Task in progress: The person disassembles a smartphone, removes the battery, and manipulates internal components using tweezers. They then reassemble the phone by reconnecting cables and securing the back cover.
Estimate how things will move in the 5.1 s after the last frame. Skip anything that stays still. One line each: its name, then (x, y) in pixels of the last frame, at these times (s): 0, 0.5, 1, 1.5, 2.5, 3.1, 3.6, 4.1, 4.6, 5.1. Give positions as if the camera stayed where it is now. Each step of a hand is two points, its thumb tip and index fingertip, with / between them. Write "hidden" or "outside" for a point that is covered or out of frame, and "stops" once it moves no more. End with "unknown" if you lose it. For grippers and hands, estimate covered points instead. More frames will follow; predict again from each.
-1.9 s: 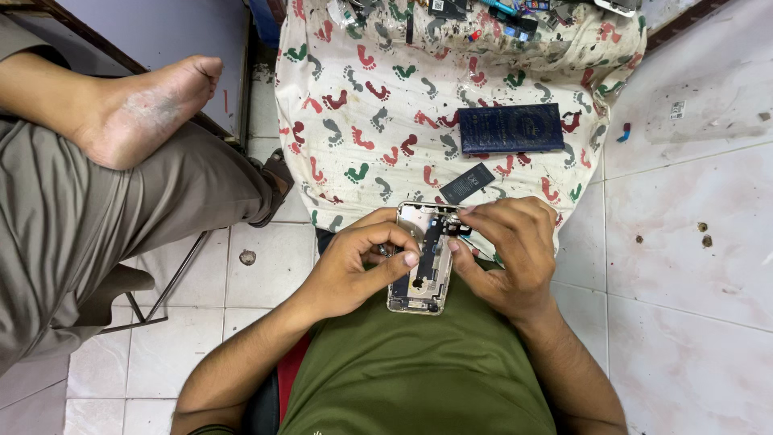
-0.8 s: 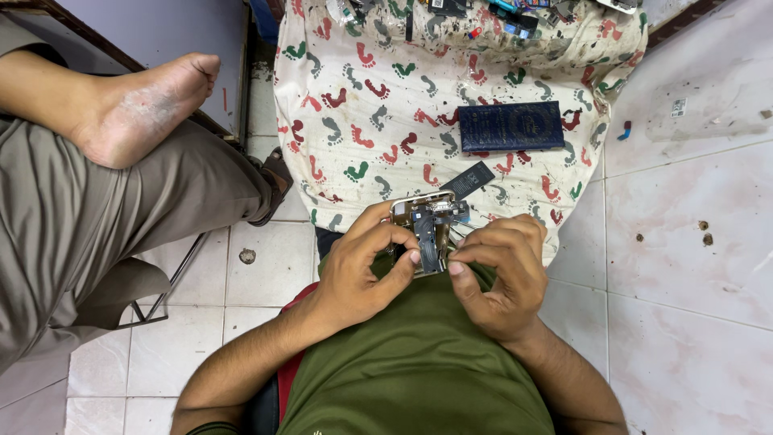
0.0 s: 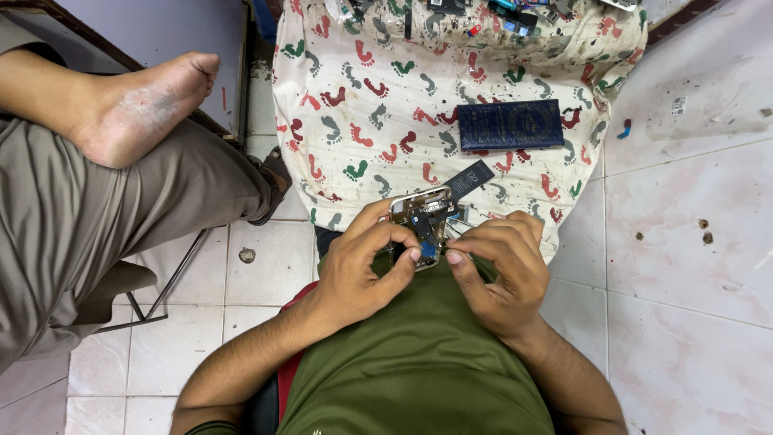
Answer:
open smartphone housing: (418, 227) (417, 226) (414, 225) (392, 212) (383, 205) (388, 181) stops
black flex cable assembly: (426, 221) (453, 241) (473, 218) (479, 203) (464, 202) (458, 204) (456, 206) (456, 209) (454, 218) (457, 218)
large blue protective film: (426, 250) (428, 247) (423, 240) (386, 173) (361, 143) hidden hidden (359, 136) stops
small square teal adhesive liner: hidden hidden (463, 210) (473, 194) (454, 192) (447, 196) (444, 197) (445, 206) (447, 214) (451, 216)
narrow blue adhesive liner: hidden hidden hidden (468, 226) (452, 223) (449, 226) (446, 228) (448, 237) (450, 247) (456, 246)
left hand: (414, 257)/(412, 243) (409, 258)/(407, 242) (404, 251)/(400, 241) (370, 189)/(386, 182) (377, 201)/(344, 132) (399, 116)/(390, 52) (383, 131)/(407, 110) (437, 205)/(440, 194) (437, 212)/(439, 204) (440, 222)/(443, 211)
right hand: (448, 251)/(457, 245) (479, 241)/(482, 239) (524, 219)/(520, 212) (529, 198)/(518, 196) (505, 192)/(493, 192) (497, 194)/(490, 193) (494, 195)/(486, 195) (492, 199)/(481, 198) (457, 223)/(470, 200) (460, 219)/(479, 185)

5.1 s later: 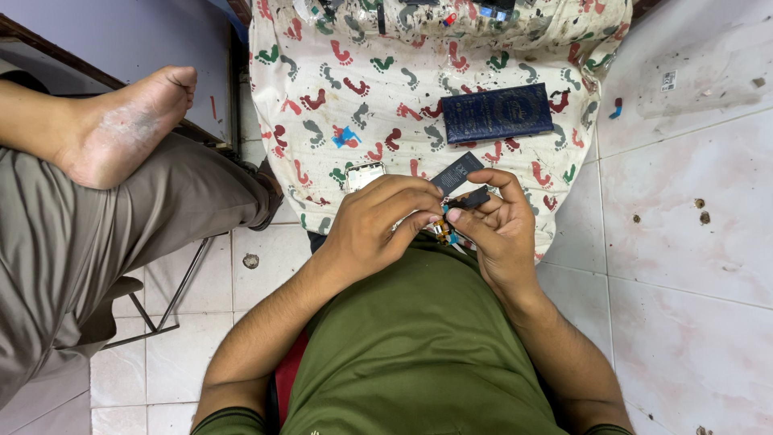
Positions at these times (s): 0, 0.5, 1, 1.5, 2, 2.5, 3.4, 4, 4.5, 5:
black flex cable assembly: (451, 211) (451, 221) (450, 240) (446, 230) (444, 226) (442, 222) (438, 215) (441, 212) (444, 215) (445, 219)
small square teal adhesive liner: (444, 210) (441, 225) hidden hidden hidden hidden hidden hidden hidden (440, 231)
narrow blue adhesive liner: (453, 239) (463, 248) (472, 266) (482, 226) (479, 221) (476, 218) (468, 212) (471, 208) (473, 211) (477, 216)
left hand: (433, 218)/(435, 206) (424, 226)/(439, 214) (414, 246)/(433, 241) (428, 243)/(427, 235) (424, 243)/(424, 239) (426, 239)/(424, 231) (412, 198)/(415, 196) (415, 209)/(416, 202) (426, 229)/(428, 220) (428, 238)/(435, 232)
right hand: (455, 212)/(471, 176) (457, 222)/(470, 171) (454, 243)/(449, 181) (456, 254)/(476, 172) (447, 248)/(486, 176) (445, 248)/(480, 177) (438, 237)/(464, 173) (443, 234)/(466, 172) (447, 238)/(466, 174) (448, 243)/(473, 175)

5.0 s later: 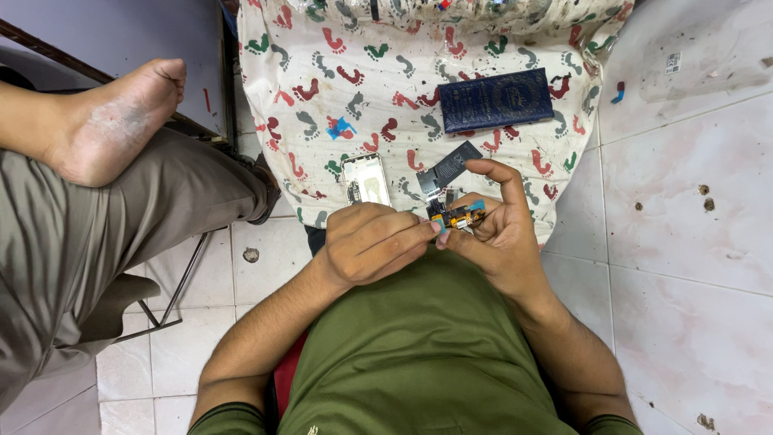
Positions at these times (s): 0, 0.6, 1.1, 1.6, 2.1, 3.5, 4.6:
black flex cable assembly: (443, 210) (442, 213) (443, 214) (443, 214) (444, 217) (449, 233) (445, 235)
small square teal adhesive liner: (438, 222) (439, 225) (439, 226) (438, 226) (440, 229) (444, 245) hidden
narrow blue adhesive liner: (476, 207) (476, 209) (477, 209) (478, 213) (477, 212) (487, 234) (485, 244)
left hand: (426, 230)/(434, 224) (425, 231)/(433, 226) (426, 235)/(432, 228) (427, 238)/(431, 229) (425, 237)/(431, 230) (429, 253)/(429, 245) (435, 241)/(430, 237)
right hand: (447, 234)/(471, 165) (446, 238)/(474, 167) (445, 237)/(474, 168) (445, 240)/(476, 169) (448, 242)/(477, 169) (450, 263)/(486, 181) (448, 256)/(500, 196)

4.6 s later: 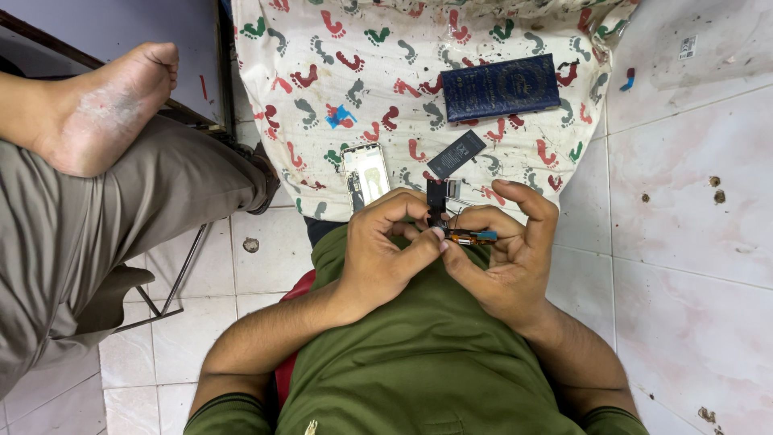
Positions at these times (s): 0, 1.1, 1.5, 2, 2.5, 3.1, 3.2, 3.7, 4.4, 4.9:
black flex cable assembly: (447, 226) (457, 213) (454, 218) (451, 225) (453, 231) (455, 234) (455, 234) (457, 226) (420, 155) (422, 147)
small square teal adhesive liner: hidden (452, 223) (449, 229) (447, 237) (446, 243) (449, 243) (448, 244) (440, 229) (638, 193) outside
narrow blue adhesive liner: (487, 236) (501, 212) (496, 214) (492, 218) (492, 227) (496, 229) (496, 228) (493, 218) (463, 168) (446, 140)
left hand: (436, 233)/(431, 228) (435, 232)/(439, 223) (429, 239)/(437, 229) (429, 245)/(435, 236) (431, 246)/(431, 241) (437, 249)/(433, 237) (436, 248)/(431, 236) (430, 225)/(433, 225) (698, 85)/(694, 67) outside
right hand: (449, 248)/(503, 187) (463, 232)/(520, 163) (460, 238)/(510, 163) (458, 245)/(505, 164) (457, 255)/(509, 174) (460, 257)/(514, 176) (460, 256)/(514, 175) (458, 246)/(508, 168) (434, 173)/(467, 118) (413, 155)/(453, 96)

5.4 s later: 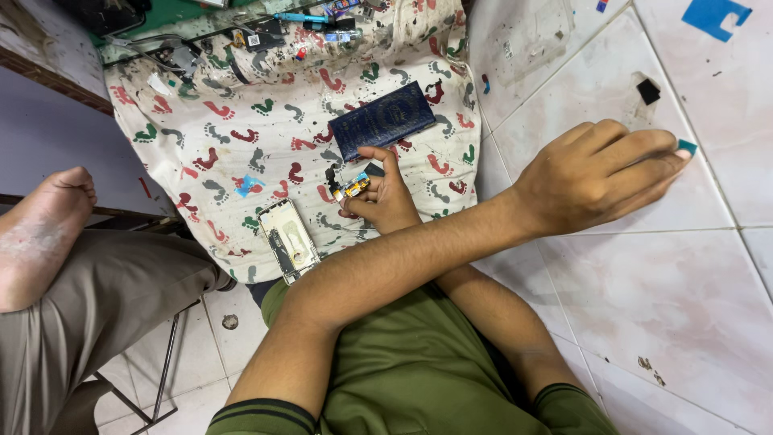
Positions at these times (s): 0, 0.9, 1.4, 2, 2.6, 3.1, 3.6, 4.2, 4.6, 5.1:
black flex cable assembly: (343, 188) (377, 230) (357, 227) (365, 235) (366, 235) (374, 240) (376, 240) (368, 235) stops
narrow blue adhesive liner: (361, 178) (410, 218) (392, 216) hidden hidden hidden hidden (387, 259) (385, 260) hidden
left hand: (673, 171)/(679, 154) (382, 250)/(384, 224) (368, 233)/(372, 221) (376, 248)/(376, 226) (374, 257)/(353, 189) (381, 262)/(359, 191) (383, 264)/(359, 191) (375, 257)/(360, 192) (375, 258)/(353, 189) (373, 255)/(348, 187)
right hand: (335, 199)/(353, 140) (391, 251)/(413, 174) (396, 245)/(428, 200) (398, 248)/(402, 233) (395, 265)/(395, 255) (400, 272)/(394, 262) (400, 272)/(397, 262) (397, 270)/(399, 259) (393, 266)/(388, 250) (397, 263)/(394, 256)

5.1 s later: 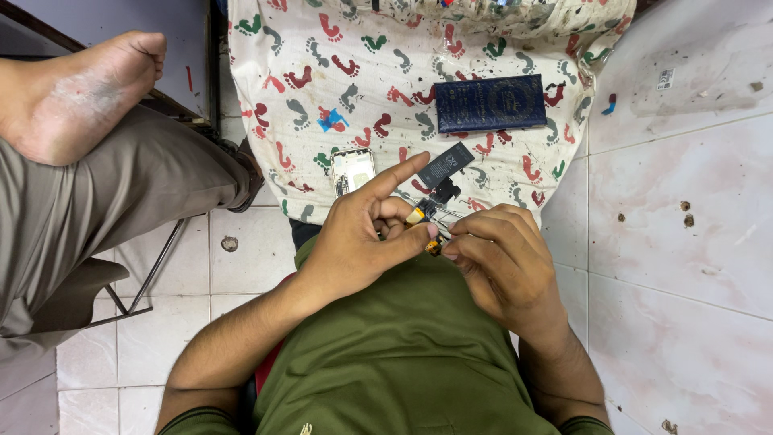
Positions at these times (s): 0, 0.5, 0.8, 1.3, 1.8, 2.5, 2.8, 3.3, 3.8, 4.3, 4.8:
open smartphone housing: (354, 174) (354, 174) (354, 174) (354, 174) (354, 174) (354, 174) (354, 174) (354, 174) (354, 174) (359, 193) (369, 204)
black flex cable assembly: (426, 210) (406, 193) (410, 197) (409, 201) (413, 238) (418, 234) (417, 243) (416, 251) (410, 242) (408, 201) (409, 189)
left hand: (428, 235)/(423, 158) (412, 210)/(400, 139) (416, 216)/(407, 144) (416, 220)/(407, 147) (411, 224)/(413, 164) (411, 219)/(404, 217) (414, 231)/(405, 234) (414, 243)/(416, 246) (412, 231)/(413, 233) (355, 179)/(325, 128) (365, 182)/(358, 161)
right hand: (449, 251)/(455, 245) (487, 220)/(475, 200) (491, 207)/(477, 196) (485, 182)/(487, 164) (421, 232)/(427, 222) (426, 238)/(421, 214) (440, 237)/(444, 199) (456, 235)/(449, 226) (450, 234)/(447, 217) (443, 201)/(442, 188) (445, 191)/(445, 182)

